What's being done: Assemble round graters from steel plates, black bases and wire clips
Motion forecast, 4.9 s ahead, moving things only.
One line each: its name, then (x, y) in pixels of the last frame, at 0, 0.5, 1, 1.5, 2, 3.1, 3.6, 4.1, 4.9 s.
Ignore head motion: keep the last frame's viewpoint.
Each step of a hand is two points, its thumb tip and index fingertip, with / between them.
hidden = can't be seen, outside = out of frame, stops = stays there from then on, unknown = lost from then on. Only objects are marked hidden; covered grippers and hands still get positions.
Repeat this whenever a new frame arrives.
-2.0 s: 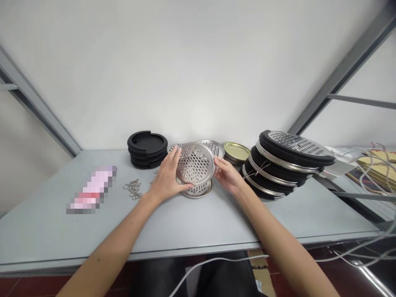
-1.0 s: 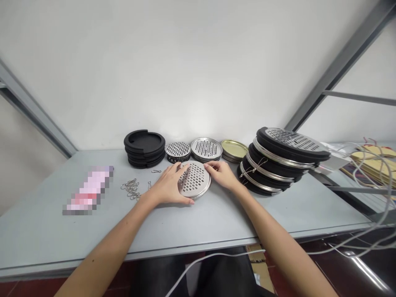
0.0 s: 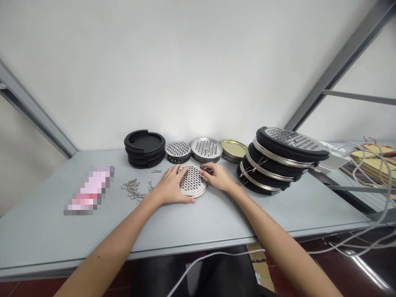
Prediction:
perforated steel grater lid: (191, 181) (191, 180) (192, 177) (190, 168) (191, 165) hidden hidden hidden (196, 165)
round steel tray with insert: hidden hidden hidden (191, 171) (191, 168) (190, 170) (190, 160) (196, 168) (195, 169)
left hand: (193, 203)/(188, 166) (195, 203)/(188, 167) (193, 195)/(195, 178) (187, 175)/(186, 169) (187, 175)/(187, 168) (186, 167)/(184, 160) (180, 160)/(179, 155) (188, 172)/(188, 174) (184, 170)/(186, 164)
right hand: (199, 171)/(198, 168) (199, 173)/(198, 168) (200, 170)/(197, 168) (205, 164)/(198, 162) (205, 167)/(202, 160) (203, 168)/(198, 164) (205, 166)/(202, 168) (210, 162)/(203, 158) (201, 173)/(199, 163)

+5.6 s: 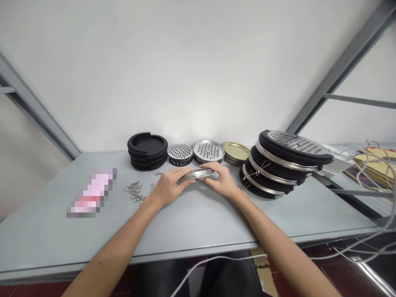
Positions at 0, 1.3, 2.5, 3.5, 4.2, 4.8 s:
perforated steel grater lid: (197, 172) (193, 171) (195, 176) (197, 185) (201, 183) (205, 183)
left hand: (193, 181)/(195, 172) (187, 173)/(188, 164) (183, 169)/(184, 162) (195, 196)/(191, 173) (186, 178)/(186, 163) (138, 156)/(135, 147)
right hand: (201, 178)/(199, 167) (204, 175)/(200, 166) (197, 193)/(198, 182) (201, 179)/(199, 171) stops

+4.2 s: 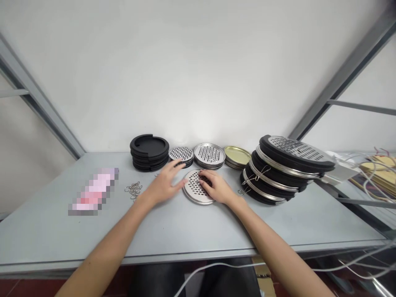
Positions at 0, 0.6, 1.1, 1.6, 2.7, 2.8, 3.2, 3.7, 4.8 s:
perforated steel grater lid: (200, 186) (204, 187) (204, 187) (204, 187) (208, 186) (208, 187) (202, 189) (199, 190) (198, 186)
round black base: (149, 145) (149, 145) (134, 142) (154, 180) (187, 187) (187, 189) (189, 188) (188, 189) (194, 189)
left hand: (185, 181)/(186, 166) (139, 158)/(136, 149) (130, 153)/(125, 147) (134, 195)/(138, 195) (181, 206)/(186, 192) (183, 202)/(186, 184) (188, 201)/(192, 184) (183, 211)/(187, 180) (185, 206)/(184, 173)
right hand: (200, 181)/(197, 175) (201, 181)/(197, 175) (201, 182)/(196, 175) (202, 182)/(200, 180) (209, 204)/(203, 192) (207, 206)/(200, 195) (205, 211)/(200, 197) (209, 206)/(210, 184) (210, 200)/(212, 180)

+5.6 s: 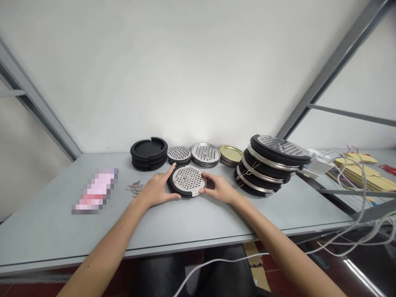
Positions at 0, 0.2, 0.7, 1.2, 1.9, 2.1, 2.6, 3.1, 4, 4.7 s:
left hand: (180, 197)/(175, 164) (178, 194)/(172, 161) (178, 195)/(176, 166) (180, 199)/(180, 173) (180, 192)/(179, 173) (180, 192)/(181, 173) (182, 189)/(185, 176) (184, 193)/(186, 176) (183, 198)/(185, 180) (184, 196)/(180, 168)
right hand: (200, 192)/(200, 175) (202, 190)/(201, 173) (203, 194)/(202, 171) (202, 196)/(202, 173) (204, 188)/(203, 171) (205, 187)/(203, 171) (206, 186)/(205, 171) (205, 187)/(204, 172) (204, 200)/(203, 171) (202, 197)/(202, 171)

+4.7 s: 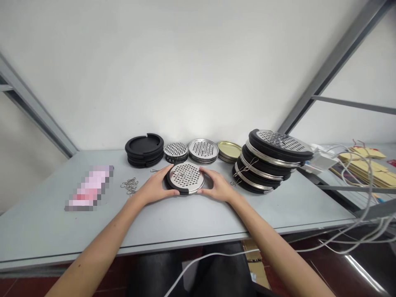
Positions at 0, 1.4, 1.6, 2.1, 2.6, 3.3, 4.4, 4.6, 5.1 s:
left hand: (179, 193)/(176, 164) (174, 193)/(173, 167) (176, 194)/(172, 166) (174, 189)/(170, 163) (176, 196)/(175, 167) (178, 194)/(173, 162) (180, 196)/(176, 170) stops
right hand: (198, 193)/(199, 167) (199, 189)/(199, 167) (199, 188)/(200, 166) (200, 184)/(200, 166) (198, 196)/(197, 169) (199, 192)/(199, 166) (199, 193)/(199, 166) (199, 193)/(199, 167) (201, 186)/(199, 168)

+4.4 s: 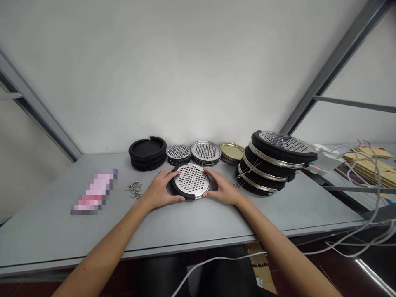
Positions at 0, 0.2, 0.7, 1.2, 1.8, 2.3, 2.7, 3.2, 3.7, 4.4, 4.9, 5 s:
round black base: (189, 182) (189, 183) (191, 180) (198, 171) (193, 189) (192, 182) (191, 180) (188, 181) stops
wire clip: hidden hidden hidden hidden (152, 186) hidden hidden hidden (153, 191) (163, 191) (175, 171) (182, 169)
left hand: (184, 199)/(180, 173) (183, 202)/(180, 175) (184, 191)/(181, 175) (184, 193)/(178, 163) (185, 214)/(184, 172) (184, 200)/(180, 171) (166, 175)/(164, 167) (158, 170)/(163, 164) (154, 195)/(156, 189) (156, 193)/(156, 194) (170, 172)/(170, 173) (178, 168)/(178, 168)
right hand: (203, 196)/(202, 168) (203, 195)/(202, 169) (204, 189)/(202, 170) (214, 170)/(210, 173) (211, 172)/(201, 174) (205, 178)/(205, 166) (201, 195)/(202, 167) (200, 194)/(202, 167) (200, 192)/(200, 169) (201, 189)/(200, 171) (200, 187)/(200, 170) (200, 185)/(200, 171)

